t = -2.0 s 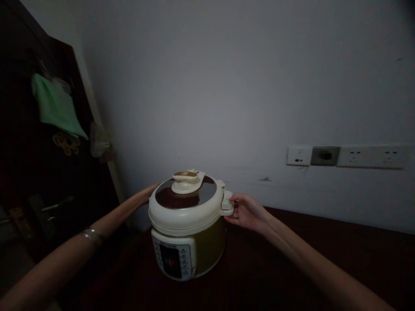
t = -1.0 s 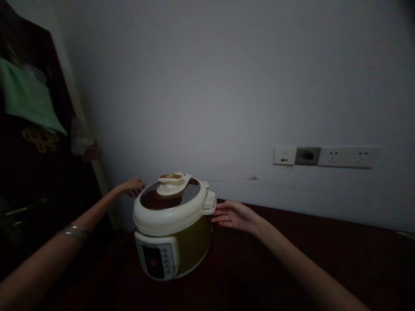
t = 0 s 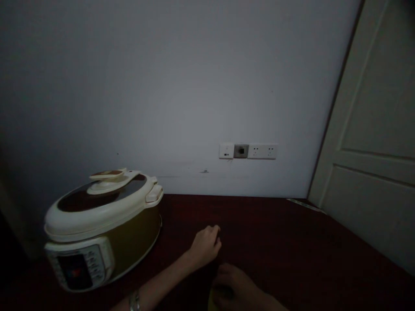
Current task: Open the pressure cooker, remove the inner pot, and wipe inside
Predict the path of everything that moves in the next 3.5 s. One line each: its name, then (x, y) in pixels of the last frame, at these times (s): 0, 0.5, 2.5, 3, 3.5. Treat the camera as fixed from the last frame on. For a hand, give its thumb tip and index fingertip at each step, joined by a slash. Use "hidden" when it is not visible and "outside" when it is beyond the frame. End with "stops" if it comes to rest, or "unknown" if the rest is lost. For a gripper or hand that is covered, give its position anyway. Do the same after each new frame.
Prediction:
left hand: (218, 238)/(221, 231) (216, 246)/(218, 236) (145, 264)/(158, 266) (55, 169)/(64, 168) (80, 184)/(84, 208)

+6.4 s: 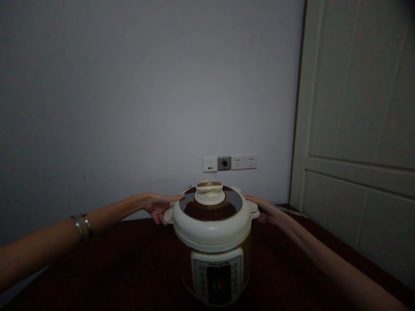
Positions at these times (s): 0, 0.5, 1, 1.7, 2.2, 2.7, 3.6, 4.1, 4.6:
cream and gold pressure cooker: (213, 243) (213, 244) (211, 243) (213, 235) (213, 232) (215, 233) (215, 232) stops
left hand: (183, 195)/(178, 221) (182, 196)/(181, 213) (183, 194)/(175, 188) (223, 177)/(214, 176) (225, 183)/(217, 183) (224, 183)/(218, 184) (223, 186)/(217, 185) stops

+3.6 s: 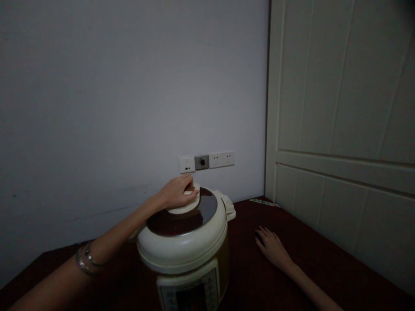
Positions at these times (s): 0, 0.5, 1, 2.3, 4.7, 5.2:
left hand: (197, 191)/(190, 191) (196, 193)/(191, 191) (196, 194)/(192, 193) (141, 215)/(142, 222) unknown

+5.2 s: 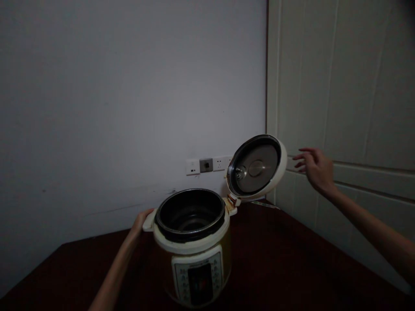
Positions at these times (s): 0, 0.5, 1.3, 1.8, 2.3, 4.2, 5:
cream and gold pressure cooker: (193, 244) (193, 247) (194, 256) stops
inner pot with dark lining: (191, 215) (191, 215) (191, 214) (192, 215) (191, 208) outside outside
left hand: (155, 210)/(156, 215) (153, 213)/(152, 215) (168, 215)/(156, 210) (164, 216)/(154, 212) (164, 202)/(152, 199) outside outside
right hand: (302, 154)/(296, 150) (227, 168)/(223, 163) (213, 203)/(221, 200) (217, 204)/(221, 202) (214, 192)/(216, 189) (83, 282)/(92, 273) (86, 290)/(94, 281)

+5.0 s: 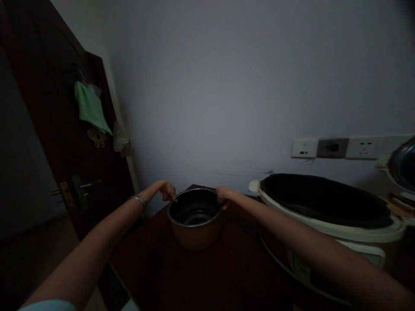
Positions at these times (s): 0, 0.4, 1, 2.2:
inner pot with dark lining: (196, 219) (196, 218) (192, 206) (192, 206)
left hand: (179, 206)/(171, 200) (179, 206)/(171, 201) (181, 200)/(175, 198) (263, 163)/(263, 163)
right hand: (213, 207)/(215, 205) (213, 205)/(216, 203) outside/(271, 295) outside/(392, 217)

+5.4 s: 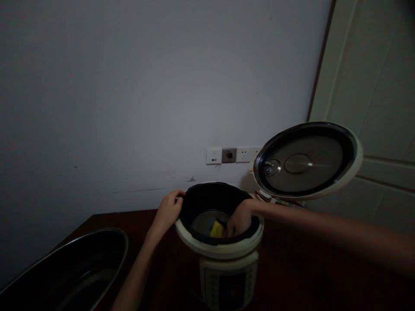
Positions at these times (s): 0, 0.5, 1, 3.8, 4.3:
cream and gold pressure cooker: (220, 247) (221, 240) stops
yellow cleaning cloth: (218, 229) (193, 221) (217, 214) (198, 215) (227, 229)
right hand: (235, 257)/(235, 255) (205, 236)/(201, 242) (220, 227)/(220, 222) (213, 231)/(200, 227) (241, 236)/(235, 240)

